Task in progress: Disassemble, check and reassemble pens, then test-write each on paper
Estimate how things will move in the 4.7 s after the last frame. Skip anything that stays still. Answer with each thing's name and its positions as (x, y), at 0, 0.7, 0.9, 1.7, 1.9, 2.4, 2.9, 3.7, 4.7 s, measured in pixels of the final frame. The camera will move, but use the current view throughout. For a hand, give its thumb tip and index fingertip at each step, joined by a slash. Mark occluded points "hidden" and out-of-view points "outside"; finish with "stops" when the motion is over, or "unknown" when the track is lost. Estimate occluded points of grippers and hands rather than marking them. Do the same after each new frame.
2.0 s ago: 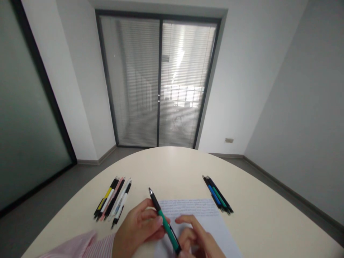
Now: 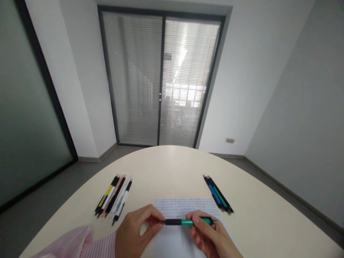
green pen with black grip: (187, 222) (187, 222) (186, 221) (190, 227) (193, 230) (199, 234) (206, 220) (199, 234) (215, 223)
left hand: (160, 223)/(162, 226) (162, 223)/(161, 225) (162, 223)/(164, 222) (161, 229)/(161, 229) (163, 234)/(163, 234) (172, 243)/(167, 240) (156, 223)/(168, 224) (165, 235)/(167, 238) (154, 231)/(156, 242)
right hand: (193, 215)/(188, 218) (193, 214)/(189, 217) (193, 214)/(188, 217) (191, 227)/(190, 225) (188, 235)/(188, 229) (193, 234)/(195, 233) (200, 215)/(196, 214) (195, 241)/(184, 232) (205, 217)/(203, 221)

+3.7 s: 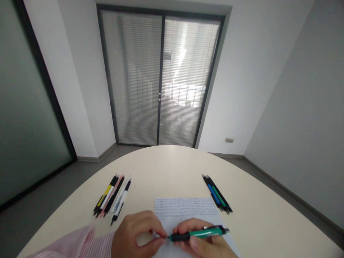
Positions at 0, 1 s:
green pen with black grip: (197, 234) (214, 222)
left hand: (164, 234)/(165, 238) (152, 231)/(154, 241)
right hand: (193, 240)/(182, 231) (203, 216)/(202, 220)

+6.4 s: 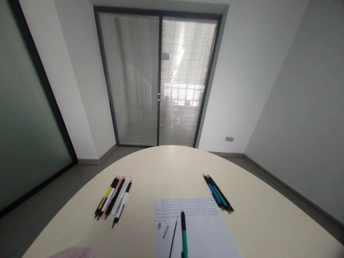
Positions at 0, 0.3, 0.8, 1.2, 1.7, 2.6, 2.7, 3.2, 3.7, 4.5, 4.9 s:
green pen with black grip: (184, 234) (184, 234) (183, 239) (185, 240) (181, 237) (192, 227) (191, 229) (190, 232) (189, 237) stops
thin ink refill: (174, 237) (174, 237) (174, 237) (172, 239) (171, 249) (174, 206) (173, 209) (153, 193) (157, 199) (155, 199) (164, 208)

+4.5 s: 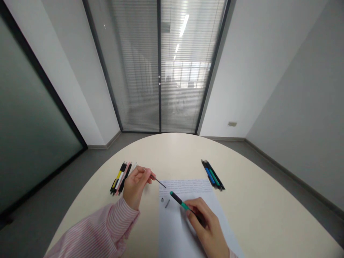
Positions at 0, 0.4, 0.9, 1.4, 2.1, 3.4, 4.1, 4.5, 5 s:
green pen with black grip: (186, 207) (186, 207) (186, 206) (186, 204) (186, 205) (185, 206) (193, 203) (189, 205) (188, 205)
thin ink refill: (159, 181) (167, 188) hidden hidden hidden hidden hidden hidden hidden
small metal pen spring: (167, 204) (167, 204) (167, 204) (166, 196) (164, 186) hidden hidden hidden hidden
small pen tip cone: (162, 200) (162, 200) (162, 200) (162, 200) (162, 200) (169, 190) (175, 191) (169, 196) (169, 196)
left hand: (151, 169)/(150, 174) (168, 192)/(168, 183) (168, 196)/(172, 186) (169, 205)/(170, 202) (163, 181)/(161, 181) (169, 191)/(165, 182) (167, 190)/(165, 189) (169, 200)/(169, 194) (169, 200)/(169, 196)
right hand: (188, 209)/(184, 210) (187, 209)/(183, 209) (187, 209)/(183, 208) (187, 207)/(184, 207) (187, 208)/(184, 208) (186, 208)/(183, 209) (194, 207)/(188, 202) stops

